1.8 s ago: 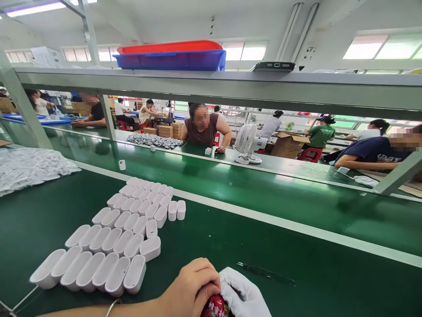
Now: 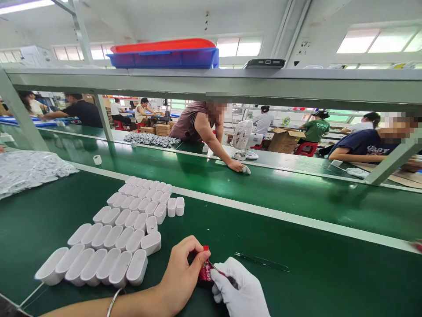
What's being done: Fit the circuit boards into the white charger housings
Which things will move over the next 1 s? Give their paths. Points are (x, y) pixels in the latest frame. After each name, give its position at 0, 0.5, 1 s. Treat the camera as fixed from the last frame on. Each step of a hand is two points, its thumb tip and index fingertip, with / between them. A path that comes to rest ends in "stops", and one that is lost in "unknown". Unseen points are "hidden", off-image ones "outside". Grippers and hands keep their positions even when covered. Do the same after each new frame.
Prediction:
red snack packet: (207, 269) (214, 262) (220, 261)
left hand: (207, 244)/(202, 262) (195, 223)/(190, 236) (217, 270)/(196, 259)
right hand: (210, 262)/(214, 280) (225, 265)/(220, 271) (229, 267)/(230, 262)

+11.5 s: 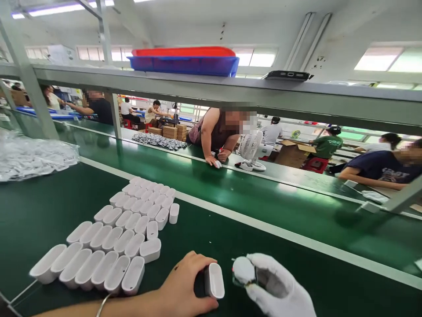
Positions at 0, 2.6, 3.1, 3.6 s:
white charger housing: (214, 281) (211, 302) (213, 303) (215, 309)
left hand: (213, 306)/(219, 267) (202, 300)/(224, 285) (197, 307)/(224, 282) (205, 312)/(226, 291)

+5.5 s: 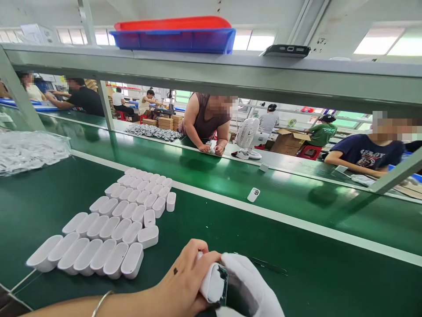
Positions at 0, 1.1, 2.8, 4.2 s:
white charger housing: (208, 280) (207, 277) (207, 272) (212, 267)
circuit board with white insert: (217, 284) (213, 279) (220, 281) (214, 267)
black tweezers: (266, 265) (266, 265) (266, 265) (242, 259)
left hand: (203, 289)/(222, 261) (214, 298)/(218, 266) (205, 275)/(224, 259) (212, 280)/(216, 252)
right hand: (224, 292)/(220, 246) (219, 290)/(211, 257) (225, 285)/(223, 265) (246, 253)/(236, 253)

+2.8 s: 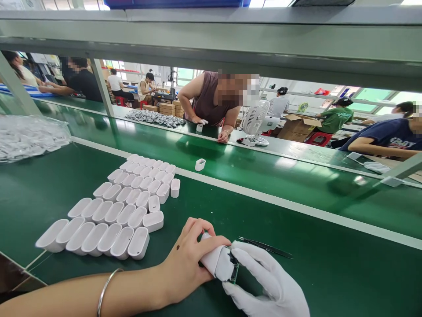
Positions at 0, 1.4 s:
circuit board with white insert: (227, 266) (219, 252)
black tweezers: (265, 247) (250, 246)
left hand: (211, 258)/(231, 245) (218, 263)/(222, 237)
right hand: (233, 269)/(230, 251) (254, 239)/(243, 239)

